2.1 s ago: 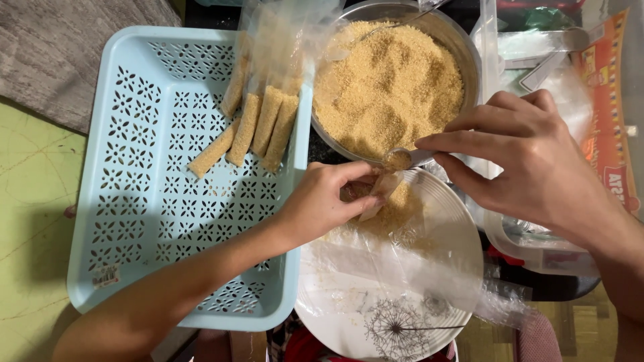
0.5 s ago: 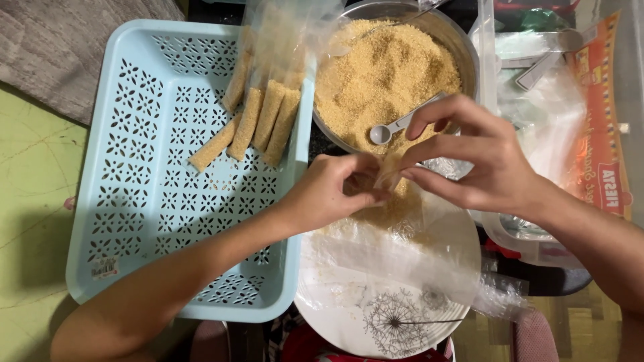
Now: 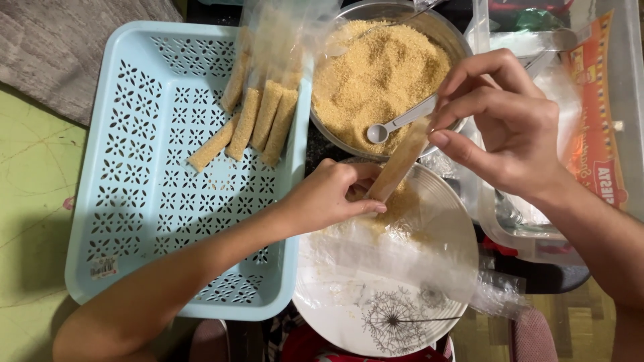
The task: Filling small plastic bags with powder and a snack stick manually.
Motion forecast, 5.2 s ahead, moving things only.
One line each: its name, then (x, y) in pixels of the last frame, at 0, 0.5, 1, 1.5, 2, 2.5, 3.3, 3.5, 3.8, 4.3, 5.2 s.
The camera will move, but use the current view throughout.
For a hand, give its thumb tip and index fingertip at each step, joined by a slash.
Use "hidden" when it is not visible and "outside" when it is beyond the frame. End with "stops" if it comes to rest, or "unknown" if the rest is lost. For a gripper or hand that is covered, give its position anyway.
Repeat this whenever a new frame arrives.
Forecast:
gray measuring spoon: (406, 119) (406, 119) (405, 120) (400, 106) (411, 117) (410, 119) (446, 115) (452, 116) (446, 121) (452, 129) (396, 130)
narrow powder-filled plastic bag: (399, 166) (392, 187) (382, 196) (375, 184) (374, 183) (373, 183) (373, 183) (374, 183) (373, 185) (372, 185) (370, 194)
left hand: (385, 212)/(391, 184) (391, 208)/(393, 197) (386, 203)/(392, 184) (378, 189)/(379, 168) (382, 184)/(380, 169) (378, 188)/(381, 170) (377, 188)/(378, 164) (380, 189)/(379, 165) (379, 189)/(380, 166) (379, 187)/(383, 165) (373, 175)/(381, 173)
right hand: (434, 134)/(436, 124) (407, 163)/(402, 160) (420, 123)/(416, 103) (413, 105)/(416, 97) (427, 115)/(412, 113) (427, 108)/(408, 110) (454, 103)/(454, 99) (461, 108)/(466, 97) (450, 109)/(464, 105) (447, 133)/(452, 115) (389, 186)/(379, 162)

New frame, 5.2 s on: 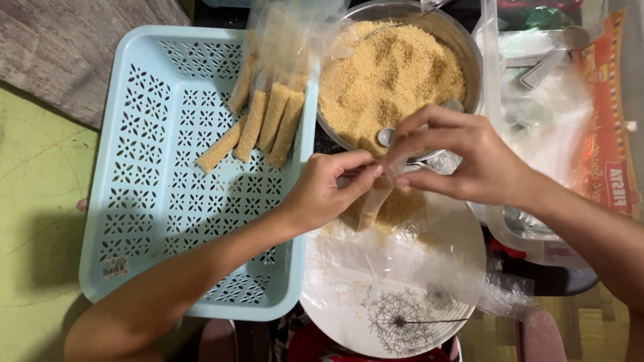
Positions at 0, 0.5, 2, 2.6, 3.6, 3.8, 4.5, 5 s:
narrow powder-filled plastic bag: (377, 194) (402, 182) (421, 119) (252, 120) (247, 142) stops
narrow powder-filled plastic bag: (222, 145) (222, 145) (222, 145) (222, 145) (222, 145) (222, 145) (222, 145) (210, 150)
left hand: (381, 176)/(389, 173) (394, 205)/(399, 178) (389, 200)/(397, 179) (392, 216)/(402, 207) (390, 222)/(396, 215) (389, 224)/(397, 217) (371, 218)/(381, 226) (368, 214)/(375, 226)
right hand: (397, 186)/(387, 163) (424, 177)/(430, 167) (482, 43)/(471, 48) (266, 70)/(263, 84) unknown

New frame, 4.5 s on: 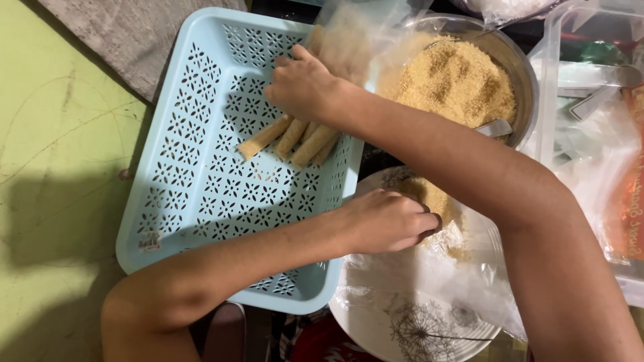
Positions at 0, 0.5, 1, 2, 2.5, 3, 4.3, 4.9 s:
narrow powder-filled plastic bag: (265, 137) (255, 135) (300, 92) (296, 80) hidden hidden (261, 76) (261, 76)
narrow powder-filled plastic bag: (291, 137) (291, 137) (291, 137) (306, 96) hidden hidden (285, 76) (285, 76)
left hand: (408, 223)/(417, 232) (405, 219)/(411, 232) (403, 209)/(424, 217) (420, 217)/(429, 212) (405, 212)/(414, 218) (398, 208)/(405, 221) (427, 223)/(431, 208) (421, 222)/(431, 194)
right hand: (293, 91)/(299, 103) (269, 110)/(274, 109) (309, 43)/(321, 54) (327, 10)/(319, 25) unknown

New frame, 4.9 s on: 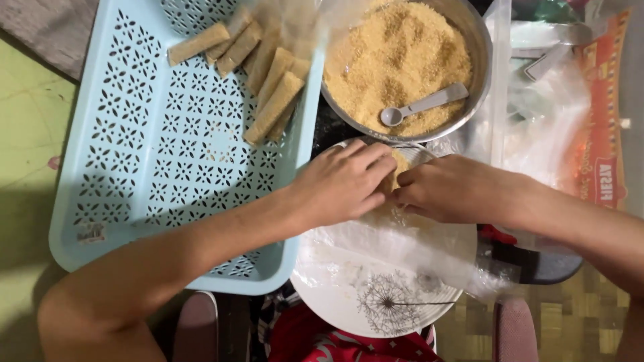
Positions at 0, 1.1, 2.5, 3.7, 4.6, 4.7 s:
empty narrow clear plastic bag: (394, 206) (396, 194) (384, 187) (396, 167) (395, 175) (394, 174)
left hand: (383, 193)/(392, 164) (400, 173)/(406, 164) (386, 136)/(404, 128) (399, 173)/(403, 144) (391, 180)/(395, 159) (389, 179)/(393, 159)
right hand: (404, 210)/(403, 204) (389, 230)/(391, 230) (404, 263)/(403, 269) (402, 158)/(417, 131) (430, 108)/(428, 92) (434, 112)/(436, 96)

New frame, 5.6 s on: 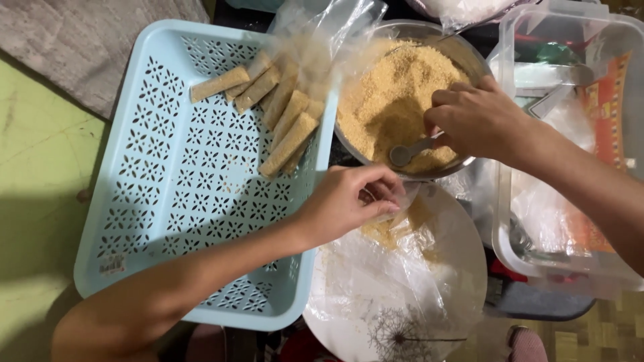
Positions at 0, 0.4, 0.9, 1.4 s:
gray measuring spoon: (425, 145) (404, 72) (420, 98) (428, 135)
right hand: (437, 146)/(434, 133) (420, 66)/(425, 65) (447, 90)/(424, 87) (433, 138)/(417, 128)

